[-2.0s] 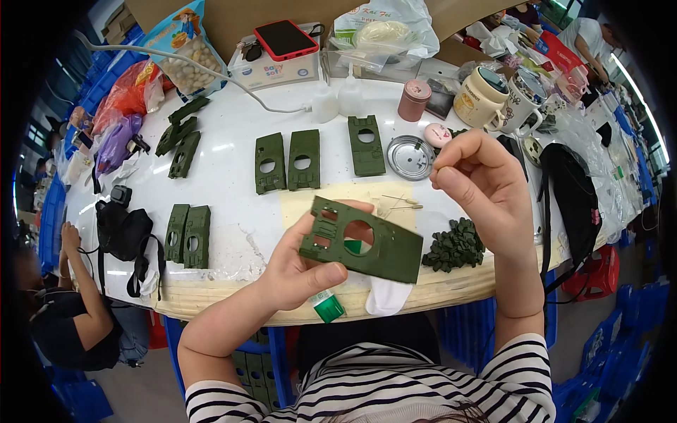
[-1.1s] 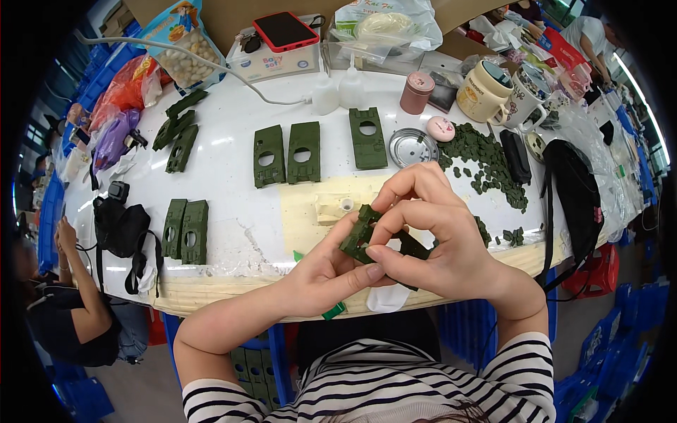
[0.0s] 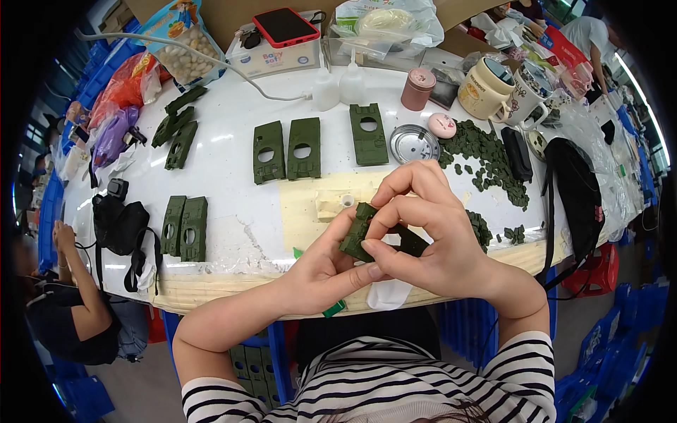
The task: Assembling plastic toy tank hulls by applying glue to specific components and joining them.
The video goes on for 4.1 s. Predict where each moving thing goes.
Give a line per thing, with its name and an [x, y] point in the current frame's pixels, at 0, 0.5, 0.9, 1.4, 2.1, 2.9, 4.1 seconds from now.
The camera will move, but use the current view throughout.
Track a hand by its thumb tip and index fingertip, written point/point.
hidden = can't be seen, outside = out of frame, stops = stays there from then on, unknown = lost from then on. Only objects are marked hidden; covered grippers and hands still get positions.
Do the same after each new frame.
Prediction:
green toy tank hull: [366, 235] [366, 239] [367, 240] [377, 252] [380, 264] [365, 262] [317, 198]
small green plastic part: hidden hidden hidden hidden [507, 233] [507, 201] [380, 207]
left hand: [377, 267]/[378, 206] [378, 272]/[385, 212] [377, 276]/[384, 217] [376, 275]/[389, 218] [365, 261]/[387, 219] [341, 230]/[395, 227] [341, 238]/[329, 152]
right hand: [377, 247]/[384, 237] [379, 250]/[391, 241] [380, 250]/[392, 241] [381, 252]/[391, 242] [511, 229]/[514, 227] [517, 202]/[516, 197] [387, 210]/[389, 182]

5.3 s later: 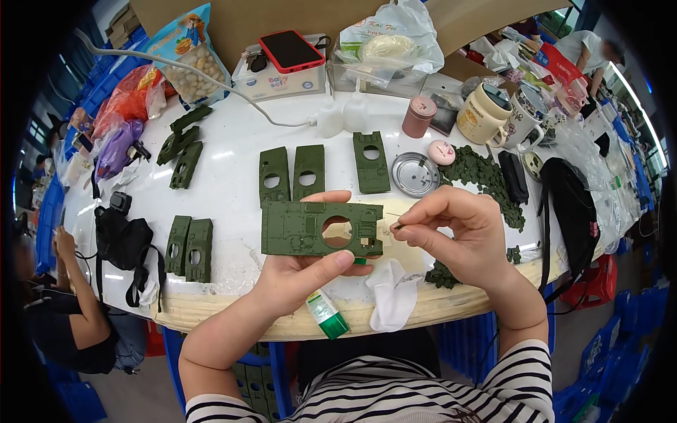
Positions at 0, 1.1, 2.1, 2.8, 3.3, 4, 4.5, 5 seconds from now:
green toy tank hull: [320, 228] hidden [334, 243] [335, 243] [315, 236] [307, 234] [309, 238] [308, 241]
small green plastic part: [397, 227] [382, 258] [380, 260] [379, 262] hidden hidden hidden hidden
right hand: [405, 230]/[403, 220] [393, 264]/[397, 255] [392, 264]/[398, 255] [394, 264]/[403, 257] [387, 272]/[378, 245] [384, 270]/[372, 249] [386, 270]/[374, 252] [386, 263]/[379, 248]

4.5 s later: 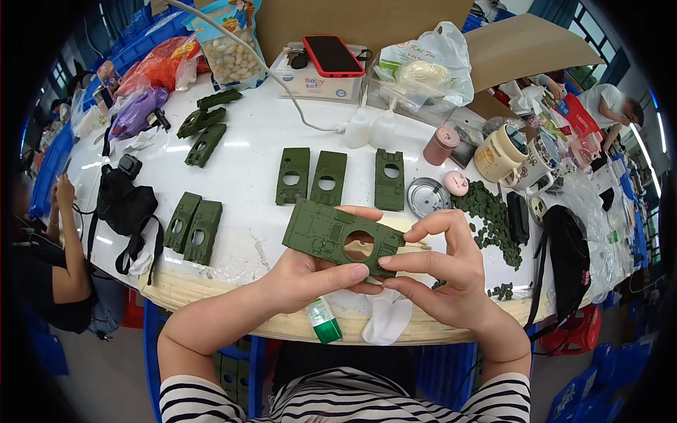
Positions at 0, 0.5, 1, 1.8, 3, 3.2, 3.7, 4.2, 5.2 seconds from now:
green toy tank hull: [342, 237] [341, 240] [344, 240] [236, 255] [247, 231] stops
green toy tank hull: [293, 176] [293, 176] [293, 176] [293, 176] [285, 167] [324, 198] [423, 203] [373, 223] [365, 228]
left hand: [366, 269]/[375, 212] [367, 270]/[372, 208] [366, 274]/[376, 213] [243, 269]/[245, 253] [280, 170]/[270, 157] [305, 189]/[298, 174] [368, 275]/[345, 111] [379, 260]/[378, 186] [372, 262]/[376, 199]
right hand: [393, 283]/[389, 264] [395, 276]/[393, 261] [399, 288]/[406, 247] [412, 252]/[414, 249] [412, 248]/[416, 242] [405, 255]/[413, 205] [444, 252]/[465, 184] [466, 207]/[472, 198] [448, 225]/[442, 207]

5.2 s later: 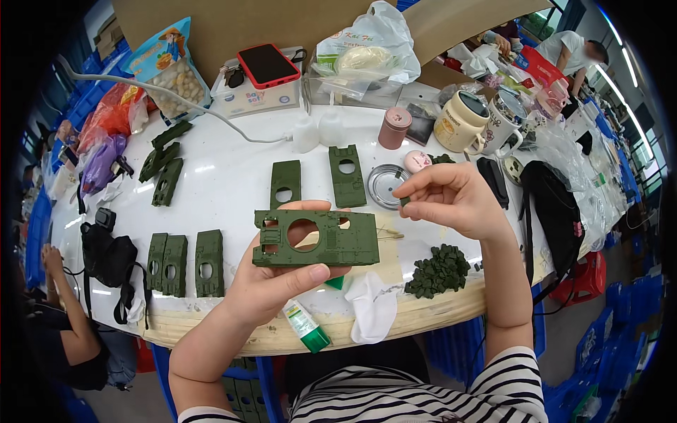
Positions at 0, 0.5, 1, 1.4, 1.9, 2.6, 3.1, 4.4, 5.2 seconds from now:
green toy tank hull: [316, 237] [319, 238] [328, 257] [327, 258] [329, 263] [332, 270] [333, 272] [322, 254] [321, 251]
small green plastic hatch: [404, 201] [391, 230] [381, 235] [389, 229] [379, 238] [370, 246] [366, 245] hidden hidden
left hand: [329, 271]/[325, 203] [333, 270]/[328, 205] [346, 286]/[335, 222] [345, 287]/[335, 222] [349, 290]/[336, 228] [358, 294]/[344, 238] [359, 295]/[343, 239] [337, 283]/[322, 215] [333, 282]/[322, 209]
right hand: [410, 211]/[400, 194] [400, 233]/[391, 220] [391, 241]/[382, 232] [397, 235]/[391, 224] [388, 245]/[383, 234] [377, 254]/[382, 246] [375, 254]/[381, 243] [421, 256]/[427, 249] [422, 264]/[418, 263]

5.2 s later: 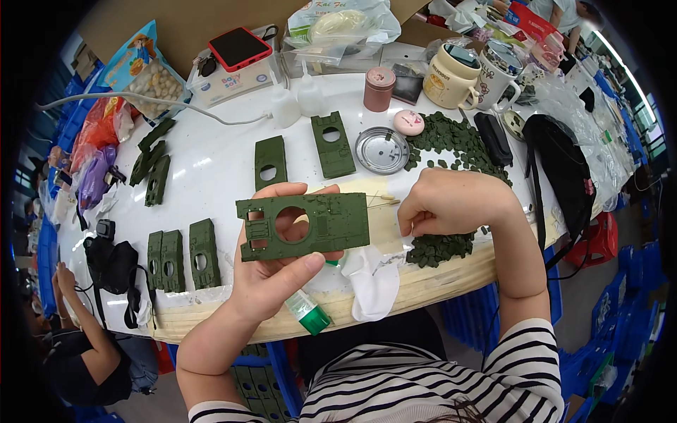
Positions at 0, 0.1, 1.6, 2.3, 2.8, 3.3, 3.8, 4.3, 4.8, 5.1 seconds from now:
green toy tank hull: [303, 225] [303, 224] [348, 257] [355, 263] [351, 263] [346, 258] [346, 259] [345, 258] [355, 267] [358, 281]
small green plastic part: hidden hidden [356, 219] [352, 236] [345, 255] [343, 255] hidden hidden hidden hidden
left hand: [320, 258]/[301, 181] [319, 257]/[301, 181] [352, 283]/[359, 217] [354, 292]/[361, 226] [358, 290]/[362, 226] [366, 287]/[363, 230] [367, 288]/[362, 227] [367, 284]/[360, 224] [362, 295]/[368, 231] [353, 307]/[378, 241]
right hand: [422, 231]/[418, 230] [421, 229]/[417, 228] [366, 225]/[360, 215] [367, 241]/[363, 232] [363, 257]/[364, 248] [358, 260]/[363, 250] [358, 262]/[362, 253] [359, 259]/[362, 251] [360, 255]/[367, 238] [378, 292]/[340, 232]

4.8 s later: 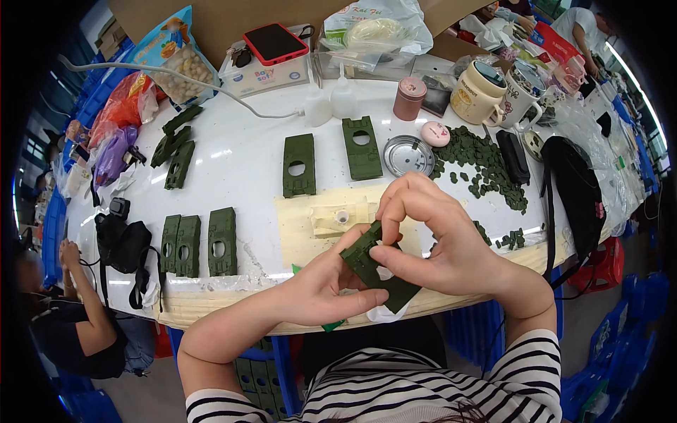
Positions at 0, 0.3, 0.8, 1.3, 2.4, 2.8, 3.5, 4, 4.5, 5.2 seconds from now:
green toy tank hull: [378, 268] [379, 281] [368, 306] [328, 241] [330, 232] [316, 214] [322, 212] [323, 213] [324, 215] [312, 206]
small green plastic part: hidden hidden hidden hidden [497, 228] [383, 216] [373, 236] [371, 236] [371, 237] hidden
left hand: [381, 296]/[392, 234] [373, 305]/[400, 245] [356, 307]/[396, 277] [360, 277]/[342, 181] [359, 267]/[355, 193] [351, 248]/[341, 173] [355, 246]/[348, 178] [355, 248]/[351, 179] [358, 250]/[352, 181] [342, 239]/[343, 172]
right hand: [385, 255]/[393, 239] [400, 292]/[371, 230] [413, 309]/[376, 258] [385, 271]/[379, 195] [502, 233]/[506, 231] [407, 218]/[404, 207] [388, 241]/[396, 234] [385, 241]/[393, 235] [387, 245]/[393, 235] [379, 247]/[369, 227]

